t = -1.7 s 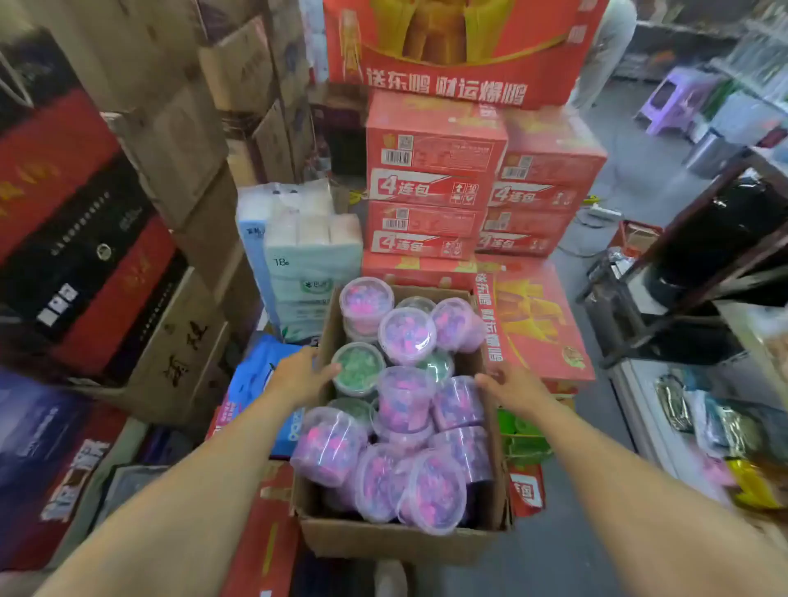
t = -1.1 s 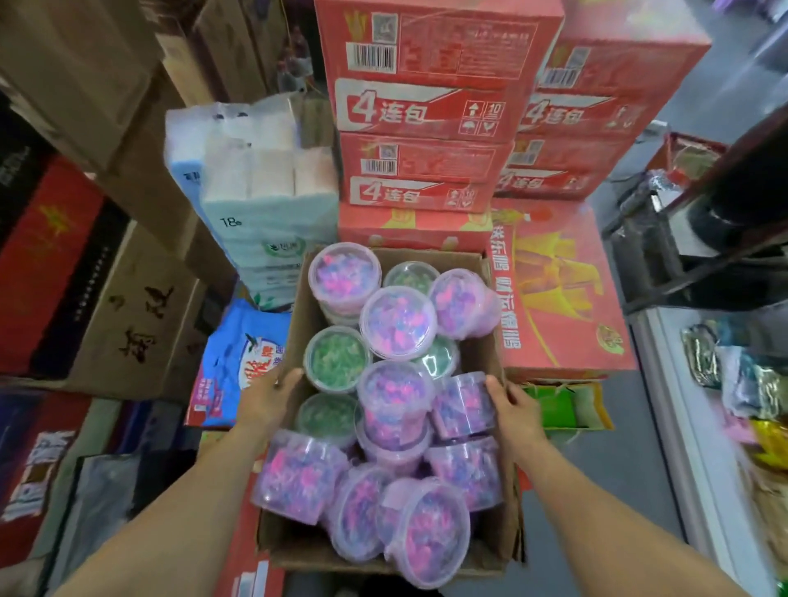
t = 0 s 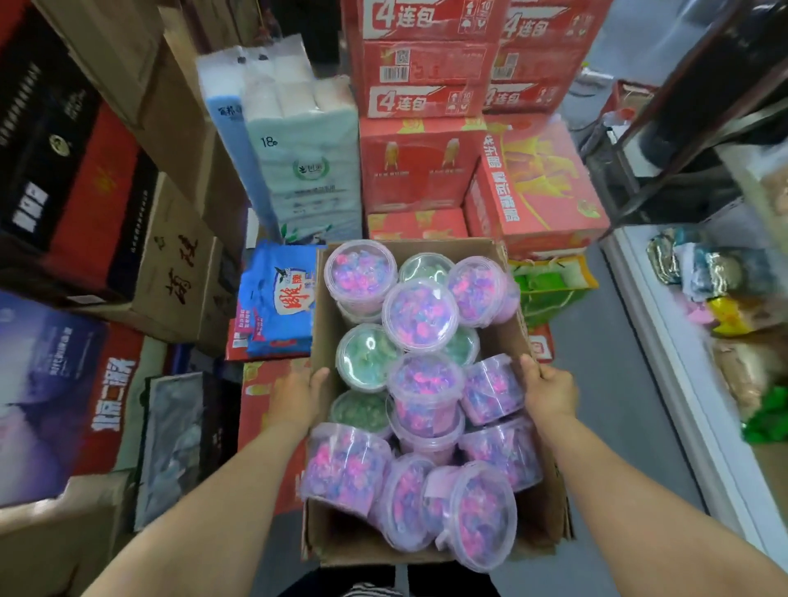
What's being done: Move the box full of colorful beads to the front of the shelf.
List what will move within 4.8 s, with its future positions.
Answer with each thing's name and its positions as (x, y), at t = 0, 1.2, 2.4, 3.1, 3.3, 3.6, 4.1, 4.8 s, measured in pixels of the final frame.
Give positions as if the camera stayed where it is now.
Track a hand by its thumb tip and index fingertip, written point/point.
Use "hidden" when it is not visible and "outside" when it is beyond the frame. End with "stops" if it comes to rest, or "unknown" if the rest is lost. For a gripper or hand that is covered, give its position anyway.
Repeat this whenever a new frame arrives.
cardboard box of bead tubs: (428, 400) outside hidden hidden hidden hidden hidden hidden
left hand: (324, 367)/(315, 383) outside unknown
right hand: (525, 355)/(520, 380) outside unknown

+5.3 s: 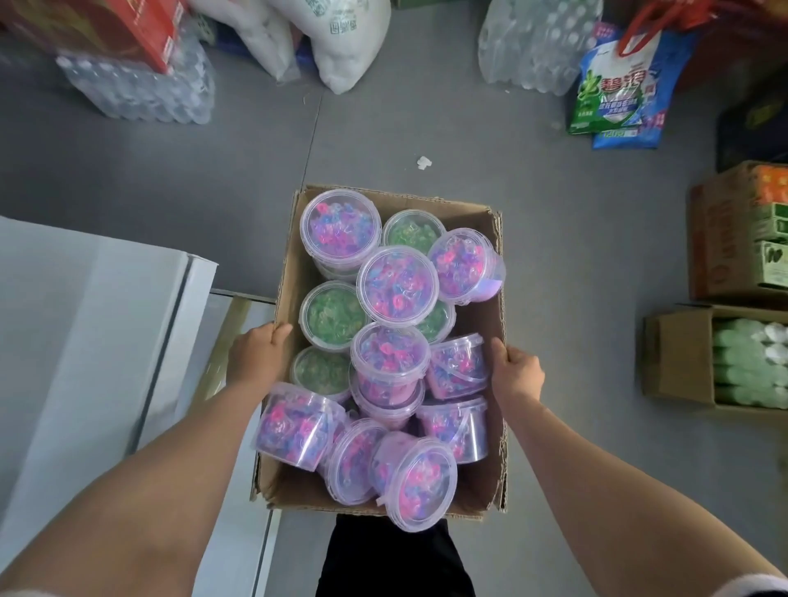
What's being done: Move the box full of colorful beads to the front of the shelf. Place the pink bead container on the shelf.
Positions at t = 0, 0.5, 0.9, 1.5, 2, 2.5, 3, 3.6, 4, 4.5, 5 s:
pink bead container: (299, 426) (299, 426) (317, 440) (307, 450) (295, 463) (284, 509) outside hidden hidden hidden hidden
pink bead container: (415, 480) (415, 480) (415, 480) (412, 492) (399, 492) (401, 490) outside hidden hidden hidden hidden
left hand: (283, 323)/(279, 339) (299, 344)/(288, 351) (331, 387)/(283, 371) (311, 388)/(279, 400) (299, 423)/(258, 424) (286, 478)/(273, 475) outside unknown
right hand: (497, 341)/(500, 372) (496, 363)/(501, 351) (431, 447)/(441, 422) (410, 472)/(428, 457) (405, 485)/(431, 483) (407, 503)/(441, 467) outside unknown

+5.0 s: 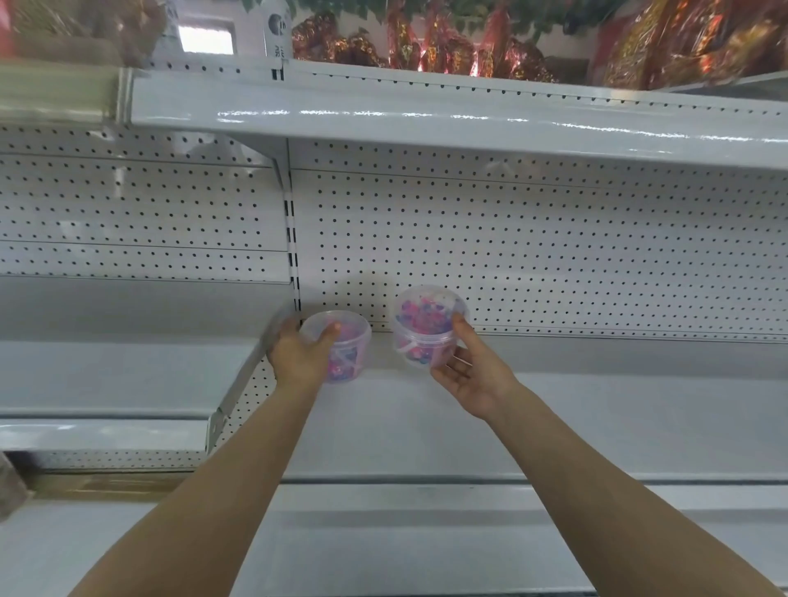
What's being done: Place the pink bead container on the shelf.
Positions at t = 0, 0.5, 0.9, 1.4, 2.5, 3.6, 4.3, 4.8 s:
pink bead container: (337, 345) (337, 343) (337, 343) (343, 342) (336, 326) (329, 319) stops
pink bead container: (426, 326) (422, 356) (418, 363) (419, 364) (396, 332) (391, 319) stops
left hand: (336, 319)/(305, 322) (365, 350)/(359, 340) (367, 350)/(360, 339) (376, 350)/(351, 329) (343, 326)/(337, 319) (704, 431)/(633, 369) outside outside
right hand: (452, 315)/(440, 336) (434, 339)/(444, 365) (433, 342)/(448, 369) (432, 370)/(426, 340) (384, 331)/(407, 316) outside unknown

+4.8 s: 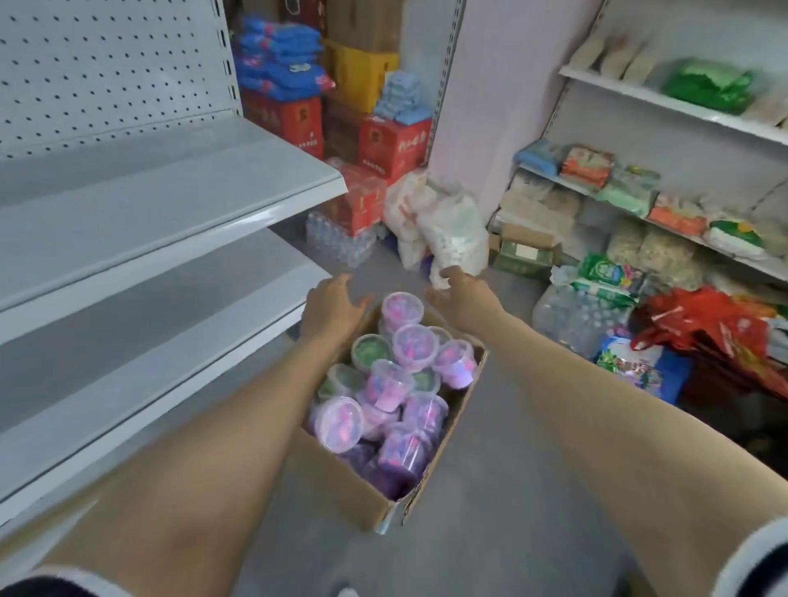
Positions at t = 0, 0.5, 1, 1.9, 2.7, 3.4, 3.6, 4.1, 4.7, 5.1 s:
pink bead container: (388, 385) (390, 379) (387, 389) (267, 453) hidden hidden hidden hidden hidden hidden
pink bead container: (415, 347) (416, 341) (413, 357) (321, 380) outside outside outside outside outside outside
left hand: (371, 295)/(349, 280) (385, 345)/(372, 357) (394, 366)/(377, 389) (256, 466)/(259, 481) unknown
right hand: (428, 292)/(448, 277) (428, 323)/(437, 318) (422, 327)/(427, 329) (336, 370)/(343, 368) unknown

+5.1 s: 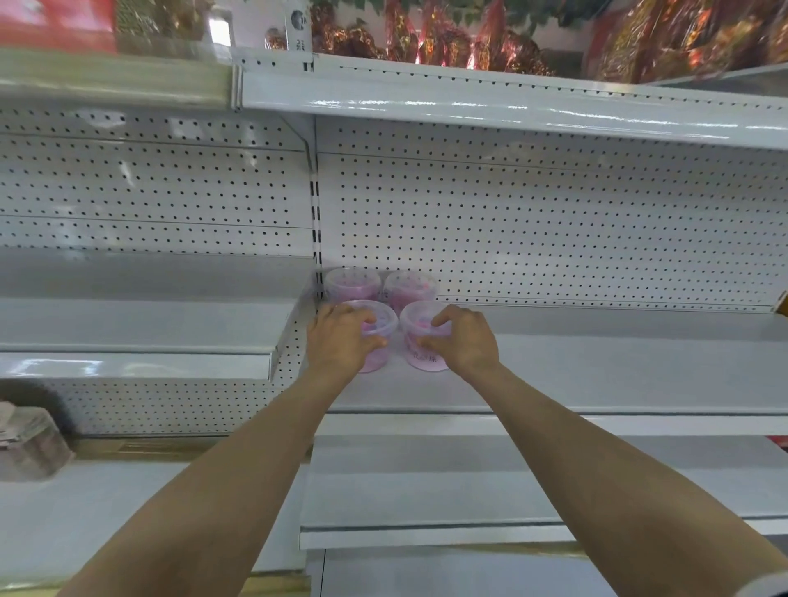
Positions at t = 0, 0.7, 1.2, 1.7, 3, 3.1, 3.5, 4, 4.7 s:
pink bead container: (367, 332) (357, 321) (353, 315) stops
pink bead container: (427, 334) (417, 324) (415, 315) stops
left hand: (385, 337)/(372, 317) (357, 325)/(361, 310) (504, 340)/(481, 304) outside outside outside outside outside outside
right hand: (422, 341)/(434, 326) (419, 328)/(421, 304) (563, 344)/(569, 301) outside outside outside outside outside outside

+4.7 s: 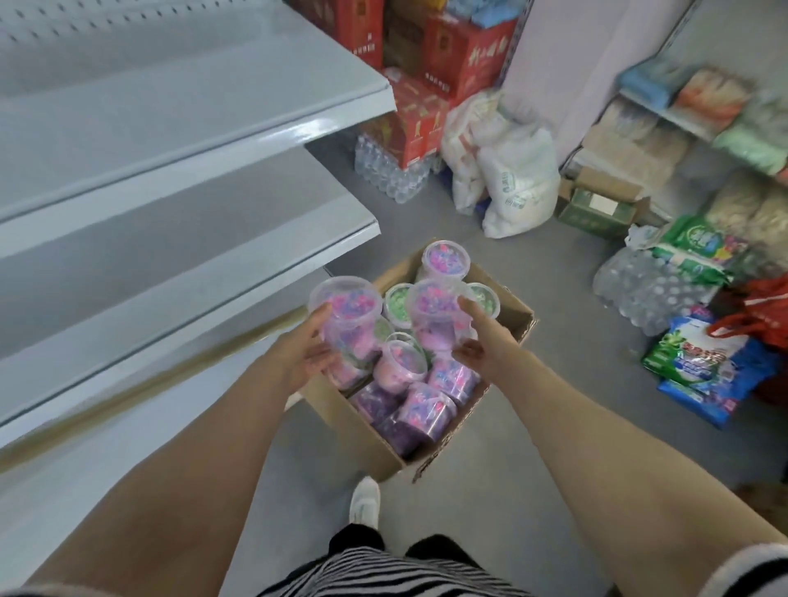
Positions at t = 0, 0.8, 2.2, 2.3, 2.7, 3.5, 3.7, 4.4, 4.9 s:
pink bead container: (347, 315) outside hidden hidden hidden hidden hidden hidden hidden
pink bead container: (441, 314) outside outside hidden hidden hidden hidden hidden hidden
left hand: (335, 303)/(334, 320) outside unknown
right hand: (456, 295)/(459, 318) outside outside outside unknown

